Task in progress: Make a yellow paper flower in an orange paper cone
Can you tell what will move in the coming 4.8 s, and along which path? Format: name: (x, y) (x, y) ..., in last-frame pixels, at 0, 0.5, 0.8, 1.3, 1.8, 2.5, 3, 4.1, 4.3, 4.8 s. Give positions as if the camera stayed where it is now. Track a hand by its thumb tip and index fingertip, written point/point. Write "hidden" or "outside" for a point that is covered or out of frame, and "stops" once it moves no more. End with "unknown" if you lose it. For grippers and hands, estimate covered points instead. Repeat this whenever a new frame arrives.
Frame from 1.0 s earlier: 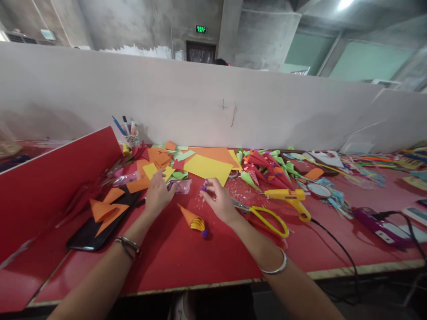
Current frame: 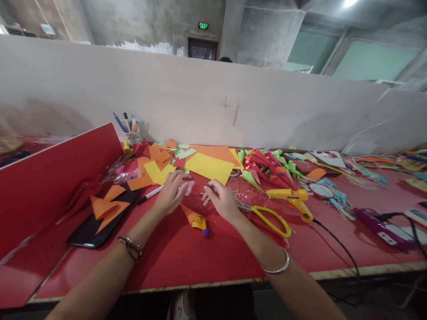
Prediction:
small purple pom-pom: (201, 186) (201, 186) (200, 187) (198, 189) (200, 188) hidden hidden (197, 189) (201, 192) (211, 181)
left hand: (188, 183)/(192, 180) (195, 190)/(197, 181) (199, 194)/(204, 189) (199, 191)/(199, 185) (196, 188)/(202, 184) (198, 189)/(195, 193) (191, 182)/(185, 196) (198, 187)/(201, 176) (199, 189)/(205, 183) (195, 229)/(206, 203)
right hand: (205, 188)/(206, 193) (203, 190)/(198, 188) (200, 197)/(192, 194) (201, 192)/(199, 186) (202, 188)/(199, 181) (203, 190)/(197, 185) (204, 191)/(198, 183) (200, 194)/(194, 185) (199, 195)/(194, 191) (212, 182)/(210, 181)

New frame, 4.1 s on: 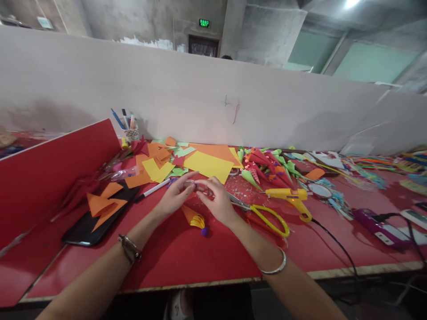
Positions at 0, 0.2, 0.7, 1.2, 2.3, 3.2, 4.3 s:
orange paper cone with yellow flower: (194, 219) (194, 219) (196, 218) (193, 199) (192, 185) (192, 186) (203, 196)
small clear bag of purple pom-poms: (173, 181) (173, 181) (173, 181) (173, 181) (173, 181) (173, 181) (182, 187)
small purple pom-pom: (196, 188) (200, 190) (210, 180) (217, 175) (200, 187) (198, 189) hidden
left hand: (197, 185)/(200, 174) (199, 187)/(204, 181) (193, 227)/(205, 202) (197, 207)/(194, 197) (200, 193)/(195, 201) (201, 195)/(192, 200) (186, 189)/(187, 173)
right hand: (200, 192)/(194, 183) (199, 193)/(194, 189) (211, 181)/(210, 179) (219, 176)/(218, 170) (203, 189)/(200, 184) (201, 191)/(197, 190) (201, 190)/(202, 192)

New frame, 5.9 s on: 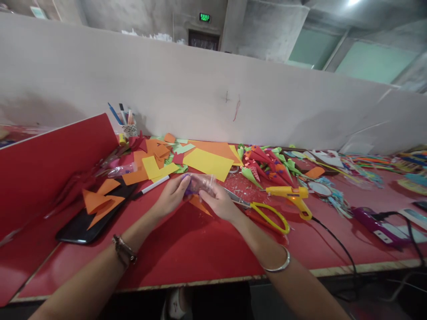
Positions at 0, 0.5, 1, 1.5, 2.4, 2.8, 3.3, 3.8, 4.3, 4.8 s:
small clear bag of purple pom-poms: (199, 185) (199, 186) (199, 184) (199, 185) (200, 182) (198, 185) (198, 187) (198, 188) (175, 172) (168, 174)
left hand: (189, 176)/(192, 189) (189, 176)/(194, 190) (191, 176)/(190, 190) (192, 176)/(193, 192) (193, 176)/(197, 185) (191, 176)/(195, 187) (193, 176)/(197, 191) (191, 176)/(197, 183) (166, 164)/(167, 178) (159, 172)/(160, 168)
right hand: (200, 191)/(191, 175) (198, 196)/(189, 186) (199, 194)/(189, 179) (198, 197)/(188, 184) (204, 188)/(192, 181) (201, 194)/(187, 182) (197, 200)/(185, 189) (199, 201)/(192, 196) (216, 173)/(213, 182) (205, 182)/(201, 180)

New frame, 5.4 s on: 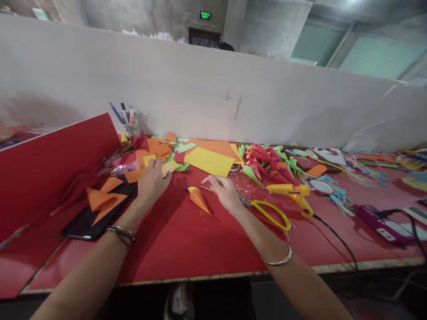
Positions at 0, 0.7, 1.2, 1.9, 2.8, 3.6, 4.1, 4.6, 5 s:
orange paper cone with yellow flower: (197, 198) (197, 198) (197, 198) (197, 198) (197, 198) (197, 198) (198, 196) (197, 183) (192, 182)
left hand: (169, 171)/(166, 161) (170, 171)/(169, 165) (172, 171)/(172, 166) (176, 174)/(176, 168) (176, 175)/(177, 169) (183, 177)/(183, 171) (202, 199)/(199, 190) (202, 192)/(203, 176) (201, 187)/(198, 177)
right hand: (210, 176)/(202, 184) (207, 180)/(206, 179) (207, 179)/(207, 176) (216, 171)/(217, 188) (214, 173)/(215, 186) (220, 170)/(215, 184) (213, 175)/(214, 174) (212, 176)/(211, 173) (209, 178)/(208, 174)

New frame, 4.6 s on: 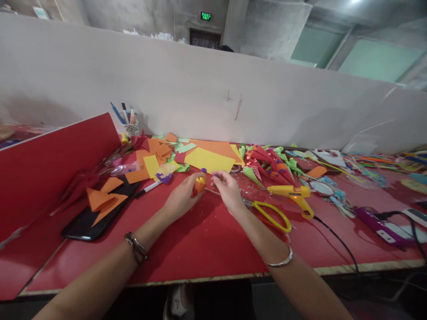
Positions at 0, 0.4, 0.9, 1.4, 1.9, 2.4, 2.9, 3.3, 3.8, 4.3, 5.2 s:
small purple pom-pom: (213, 178) (211, 177) (210, 176) (204, 181) (203, 181) (204, 180) (204, 180) (204, 180) (201, 177) (198, 175) (199, 178)
left hand: (203, 193)/(204, 177) (202, 188)/(199, 178) (203, 187)/(198, 179) (200, 186)/(199, 176) (203, 188)/(202, 181) (199, 189)/(195, 167) (199, 187)/(193, 164) (198, 187)/(191, 164) (199, 186)/(191, 161) (200, 189)/(200, 169) (199, 189)/(202, 171)
right hand: (213, 177)/(212, 174) (210, 179)/(209, 175) (211, 179)/(209, 174) (206, 184)/(202, 179) (205, 184)/(203, 180) (206, 182)/(204, 177) (207, 182)/(203, 179) (206, 182)/(206, 178) (205, 184)/(211, 175) (205, 185)/(206, 174) (201, 191)/(201, 176)

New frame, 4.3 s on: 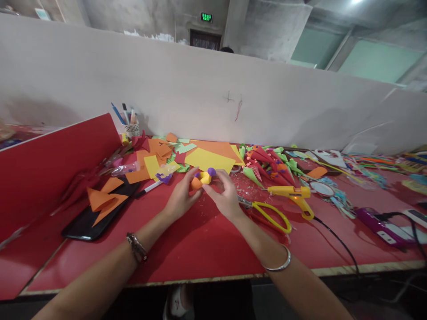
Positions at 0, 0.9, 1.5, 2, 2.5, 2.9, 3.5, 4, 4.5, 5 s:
orange paper cone with yellow flower: (202, 180) (207, 184) (203, 187) (201, 179) (250, 141) (280, 147) hidden hidden hidden hidden
small purple pom-pom: hidden (211, 189) (205, 190) (201, 172) hidden hidden hidden hidden hidden hidden
large yellow paper sheet: (211, 161) (211, 161) (211, 161) (211, 161) (211, 161) (211, 161) (211, 161) (207, 156) (189, 133) (192, 246)
left hand: (200, 189)/(200, 170) (199, 189)/(203, 172) (207, 193)/(204, 175) (200, 181)/(199, 174) (195, 181)/(195, 173) (199, 194)/(204, 188) (199, 195)/(205, 190) (194, 190)/(198, 190) (194, 183)/(189, 167) (164, 254)/(175, 215)
right hand: (205, 185)/(206, 174) (201, 191)/(201, 177) (199, 193)/(199, 181) (200, 187)/(204, 194) (251, 148)/(250, 158) (277, 151)/(282, 154) (260, 140)/(269, 133) (201, 165)/(203, 162) (206, 147)/(204, 147) (225, 238)/(204, 238)

